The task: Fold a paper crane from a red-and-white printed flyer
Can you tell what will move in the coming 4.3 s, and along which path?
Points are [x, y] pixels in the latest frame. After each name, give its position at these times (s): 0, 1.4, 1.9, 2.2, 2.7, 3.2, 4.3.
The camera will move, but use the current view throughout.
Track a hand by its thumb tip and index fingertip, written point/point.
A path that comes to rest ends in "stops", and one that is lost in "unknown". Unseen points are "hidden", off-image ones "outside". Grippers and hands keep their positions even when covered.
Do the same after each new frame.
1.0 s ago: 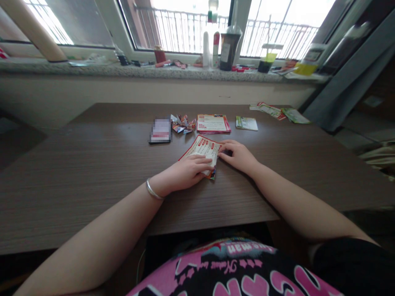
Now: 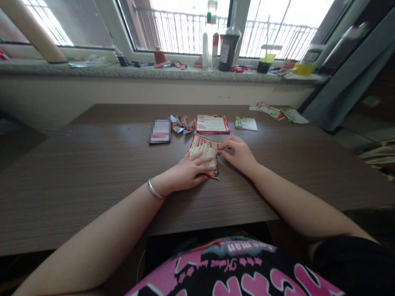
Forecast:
left hand: [206, 177]/[217, 170] [203, 168]/[194, 138] [204, 169]/[197, 133] [203, 167]/[206, 137] [203, 169]/[212, 144] [206, 160]/[201, 135] [206, 157]/[204, 149]
right hand: [220, 150]/[219, 151] [219, 156]/[215, 150] [217, 158]/[214, 156] [217, 159]/[213, 157] [217, 155]/[221, 148] [214, 157]/[212, 156] [214, 155]/[217, 156]

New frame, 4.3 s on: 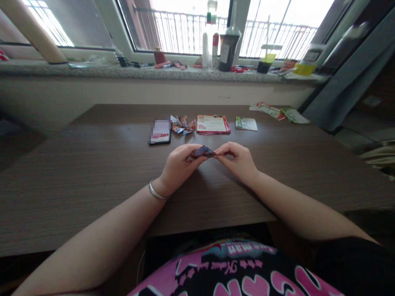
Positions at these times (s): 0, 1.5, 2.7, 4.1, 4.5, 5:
left hand: [206, 158]/[204, 150] [205, 159]/[205, 158] [207, 162]/[207, 164] [205, 162]/[204, 166] [202, 158]/[202, 155] [201, 158]/[202, 158]

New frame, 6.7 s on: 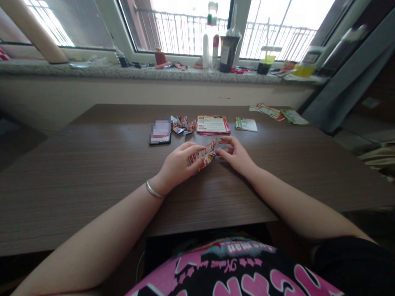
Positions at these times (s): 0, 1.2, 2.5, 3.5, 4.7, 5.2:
red-and-white flyer sheet: [205, 155] [204, 162] [209, 160] [209, 157] [206, 154] [210, 142]
left hand: [203, 158]/[206, 149] [200, 157]/[200, 153] [204, 169]/[203, 160] [204, 166]/[199, 153] [200, 159]/[197, 149] [198, 147]/[193, 137]
right hand: [217, 152]/[220, 141] [216, 159]/[216, 156] [219, 157]/[218, 151] [218, 156]/[222, 138] [217, 155]/[216, 151] [222, 146]/[228, 150]

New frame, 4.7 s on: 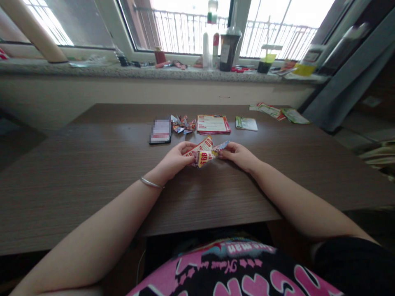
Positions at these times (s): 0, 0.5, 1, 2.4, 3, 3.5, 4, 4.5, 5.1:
red-and-white flyer sheet: [206, 153] [210, 141] [206, 146] [205, 149] [205, 148] [208, 149] [207, 150] [208, 151] [208, 155]
left hand: [200, 158]/[197, 148] [198, 146]/[193, 136] [202, 149]/[195, 140] [205, 153]/[206, 150] [210, 156]/[206, 149] [212, 156]/[209, 152] [210, 154]/[209, 150] [212, 158]/[207, 155] [210, 153]/[205, 151]
right hand: [217, 154]/[216, 151] [222, 145]/[228, 149] [217, 153]/[221, 154] [213, 152]/[217, 152] [212, 153]/[218, 151] [209, 156]/[211, 153] [212, 151]/[214, 151] [211, 154]/[212, 151] [213, 151]/[214, 150]

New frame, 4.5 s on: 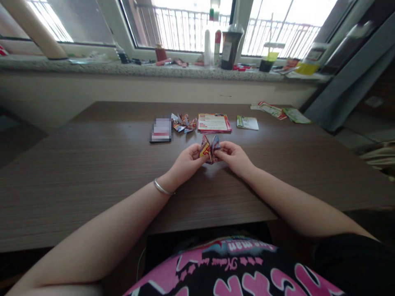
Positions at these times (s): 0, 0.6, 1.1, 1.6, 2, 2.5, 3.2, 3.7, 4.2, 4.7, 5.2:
red-and-white flyer sheet: [209, 150] [209, 154] [211, 159] [211, 160] [211, 161] [211, 162] [211, 159] [209, 157] stops
left hand: [214, 157]/[208, 154] [211, 152]/[207, 150] [212, 154]/[207, 153] [212, 155]/[209, 153] [213, 156]/[209, 156] [209, 158]/[209, 158] [211, 157]/[210, 154] [211, 165]/[211, 156] [213, 157]/[209, 152] stops
right hand: [212, 153]/[214, 151] [215, 150]/[216, 149] [213, 153]/[215, 149] [212, 155]/[214, 154] [212, 156]/[214, 153] [212, 160]/[213, 158] [211, 159]/[213, 155] [210, 161]/[212, 154] [208, 160]/[212, 154] [208, 159]/[212, 157] [209, 155]/[214, 152]

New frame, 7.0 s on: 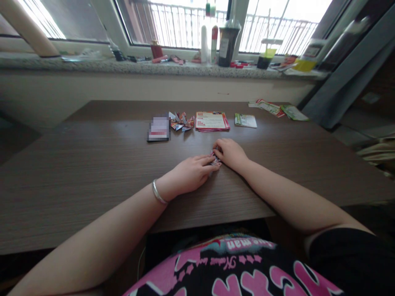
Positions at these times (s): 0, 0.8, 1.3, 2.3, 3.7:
red-and-white flyer sheet: [215, 160] [216, 155] [215, 158] [208, 156] [204, 161]
left hand: [209, 173]/[220, 168] [207, 175]/[216, 168] [208, 174]/[219, 167] [200, 164]/[205, 161] [199, 163]/[198, 163]
right hand: [215, 150]/[215, 150] [212, 161]/[212, 145] [212, 149]/[216, 143] [209, 159]/[209, 151] [210, 163]/[210, 162]

